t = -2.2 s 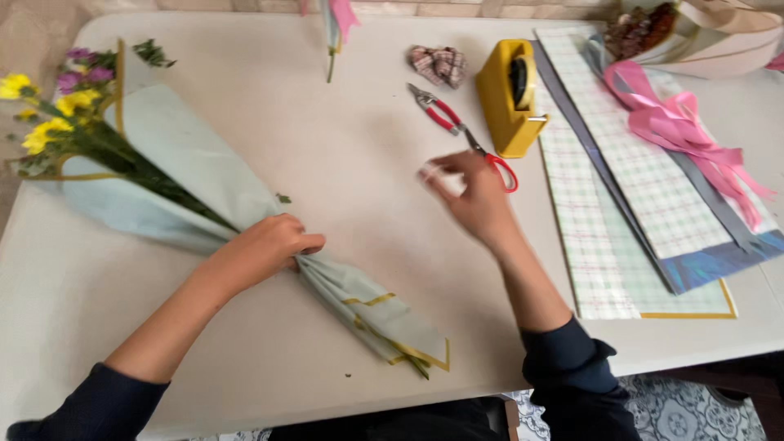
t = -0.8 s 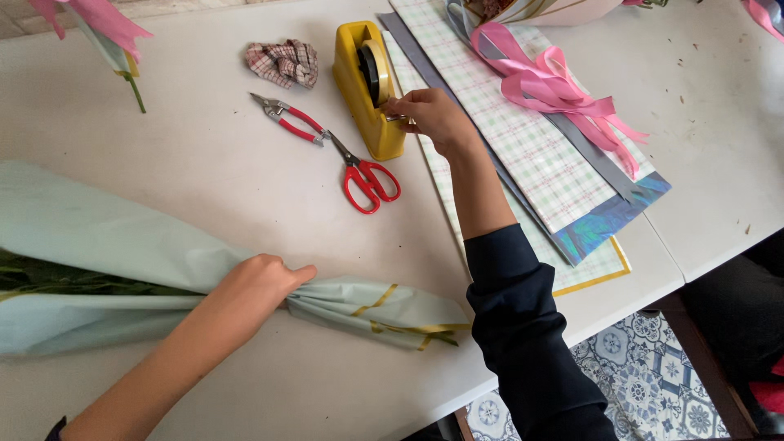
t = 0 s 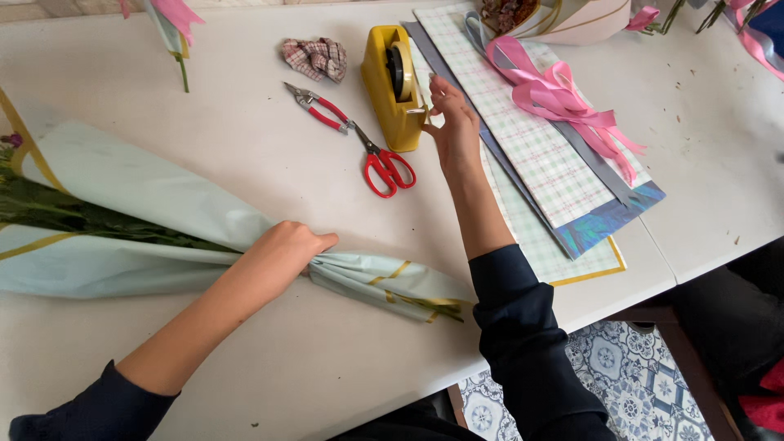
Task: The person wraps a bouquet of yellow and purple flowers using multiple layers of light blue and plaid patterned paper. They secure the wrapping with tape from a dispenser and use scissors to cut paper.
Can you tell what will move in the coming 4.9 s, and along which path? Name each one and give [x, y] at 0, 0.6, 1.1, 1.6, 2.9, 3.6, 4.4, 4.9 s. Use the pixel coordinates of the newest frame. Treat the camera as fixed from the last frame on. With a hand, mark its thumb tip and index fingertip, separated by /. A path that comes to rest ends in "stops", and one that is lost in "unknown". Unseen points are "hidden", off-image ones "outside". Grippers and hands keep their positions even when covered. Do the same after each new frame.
bouquet wrapped in light blue paper: [129, 223] [133, 226] [123, 231] [124, 232] [110, 234] [106, 237] [127, 225] [132, 221]
strip of clear tape: [424, 108] [417, 136] [348, 197] [301, 266] [303, 258] [303, 266] [306, 266] [311, 267]
left hand: [280, 263]/[303, 255] [299, 267]/[320, 252] [299, 272]/[312, 253] [300, 274]/[303, 244] [302, 286]/[296, 249] [308, 286]/[302, 256] [304, 285]/[301, 266] [303, 280]/[298, 265]
right hand: [436, 108]/[437, 118] [407, 144]/[407, 157] [351, 195]/[357, 205] [315, 277]/[333, 269] [322, 271]/[318, 255] [318, 278]/[326, 260] [313, 273]/[326, 266] [319, 268]/[324, 270]

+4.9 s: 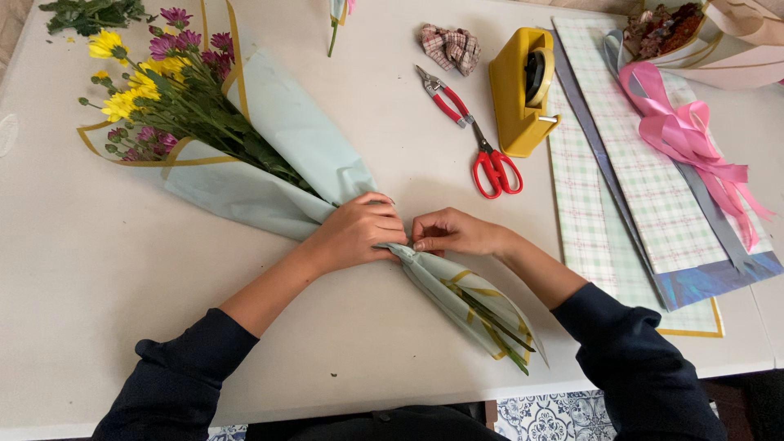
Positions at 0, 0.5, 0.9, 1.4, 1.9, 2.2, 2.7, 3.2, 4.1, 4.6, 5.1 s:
bouquet wrapped in light blue paper: [279, 165] [279, 168] [280, 167] [283, 165] [292, 175] stops
strip of clear tape: hidden hidden hidden hidden hidden hidden hidden [560, 100] [537, 169] [522, 192] [559, 246]
left hand: [403, 257]/[402, 242] [403, 258]/[399, 245] [401, 253]/[398, 244] [401, 252]/[401, 240] [389, 276]/[422, 234] [487, 218]/[524, 169] [543, 136]/[547, 108] [541, 125]/[549, 94] [532, 130]/[545, 118] [539, 126]/[542, 118] [578, 190]/[583, 166]
right hand: [417, 250]/[420, 253] [439, 245]/[431, 248] [414, 266]/[422, 255] [421, 255]/[418, 257] [490, 289]/[506, 226] [601, 157]/[610, 138] [551, 105]/[544, 117] [565, 80]/[561, 87] [530, 189]/[532, 208] [517, 202]/[520, 217] [569, 253]/[591, 266]

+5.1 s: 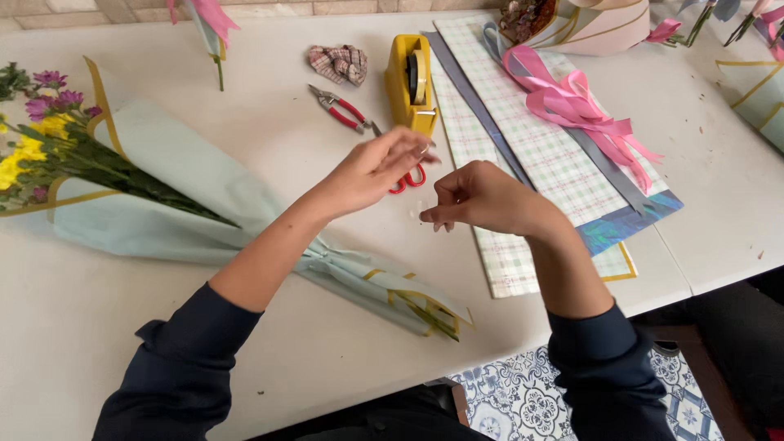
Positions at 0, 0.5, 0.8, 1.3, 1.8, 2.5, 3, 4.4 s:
strip of clear tape: [418, 214] [337, 271] [284, 301] [300, 292] [311, 277] [309, 279] [307, 278] [314, 259]
left hand: [421, 162]/[427, 141] [339, 284]/[334, 243] [261, 328]/[213, 284] [278, 318]/[289, 323] [296, 303]/[301, 302] [300, 303]/[298, 305] [299, 301]/[302, 299] [298, 293]/[306, 281]
right hand: [428, 219]/[447, 227] [356, 269]/[387, 276] [322, 282]/[355, 282] [313, 268]/[337, 259] [321, 261]/[338, 249] [315, 264]/[332, 256] [317, 266]/[330, 257] [326, 244]/[339, 238]

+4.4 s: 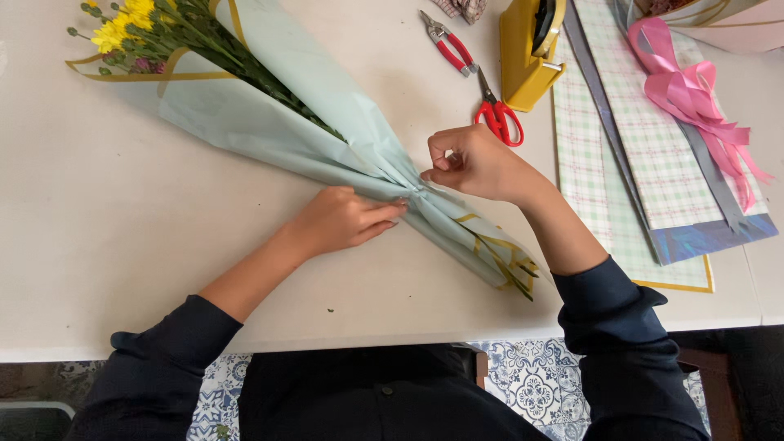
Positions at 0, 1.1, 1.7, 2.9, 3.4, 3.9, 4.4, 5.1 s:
bouquet wrapped in light blue paper: [300, 108] [300, 108] [301, 93] [302, 112] [306, 106] [300, 118] [304, 121] [303, 129]
left hand: [389, 221]/[398, 211] [383, 223]/[405, 199] [391, 201]/[408, 188] [397, 196]/[401, 183] [385, 204]/[405, 176] [374, 222]/[413, 180] [377, 223]/[414, 184] [385, 219]/[414, 201]
right hand: [433, 177]/[452, 174] [430, 167]/[447, 162] [424, 169]/[431, 168] [419, 182]/[427, 188] [413, 191]/[417, 198] [413, 193]/[419, 199] [414, 197]/[418, 203] [412, 208]/[420, 218]

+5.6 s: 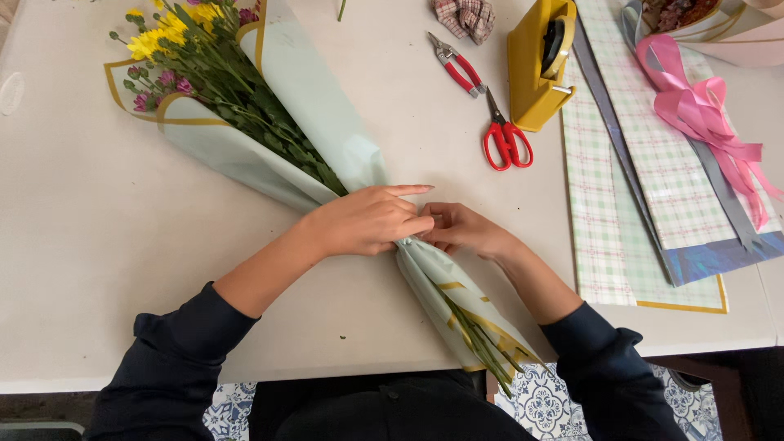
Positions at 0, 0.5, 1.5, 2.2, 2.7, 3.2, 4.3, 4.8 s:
bouquet wrapped in light blue paper: [312, 159] [314, 164] [322, 175] [278, 174] [272, 155] [267, 145] [430, 206] [430, 206]
left hand: [392, 243]/[417, 231] [388, 247]/[411, 235] [320, 259]/[258, 202] [286, 223]/[215, 197] [335, 224]/[277, 207] [347, 222]/[288, 191] [590, 280]/[609, 239] [589, 280]/[611, 247]
right hand: [420, 235]/[424, 235] [430, 225]/[434, 215] [388, 264]/[409, 250] [340, 260]/[374, 206] [309, 237]/[332, 157] [319, 211]/[337, 146] [620, 248]/[642, 219] [630, 238]/[647, 213]

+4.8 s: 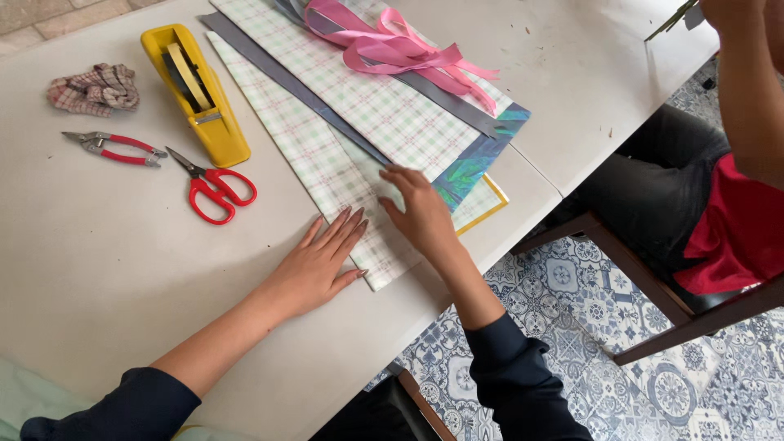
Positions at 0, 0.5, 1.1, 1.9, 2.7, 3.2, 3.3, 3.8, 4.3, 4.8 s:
plaid wrapping paper sheet: [374, 100] [367, 94] [364, 98] [375, 103] [372, 118] [341, 115] [331, 115] [328, 122] [322, 145] [276, 289]
pink ribbon: [398, 51] [398, 51] [398, 51] [398, 51] [398, 51] [381, 73] [380, 75] [382, 76] [386, 71] [372, 93]
left hand: [364, 273]/[365, 228] [369, 268]/[367, 224] [354, 249]/[360, 199] [342, 228]/[371, 223] [373, 140]/[358, 144] [345, 168]/[337, 162] [341, 170]/[334, 163] [344, 184]/[337, 171] [317, 197]/[317, 176] [146, 440]/[191, 366]
right hand: [379, 207]/[379, 176] [398, 157]/[396, 150] [390, 180]/[392, 148] [428, 168]/[419, 152] [377, 179]/[371, 165] [370, 151]/[358, 115] [367, 150]/[356, 122] [387, 130]/[366, 116] [401, 127]/[373, 104] [385, 145]/[370, 150]

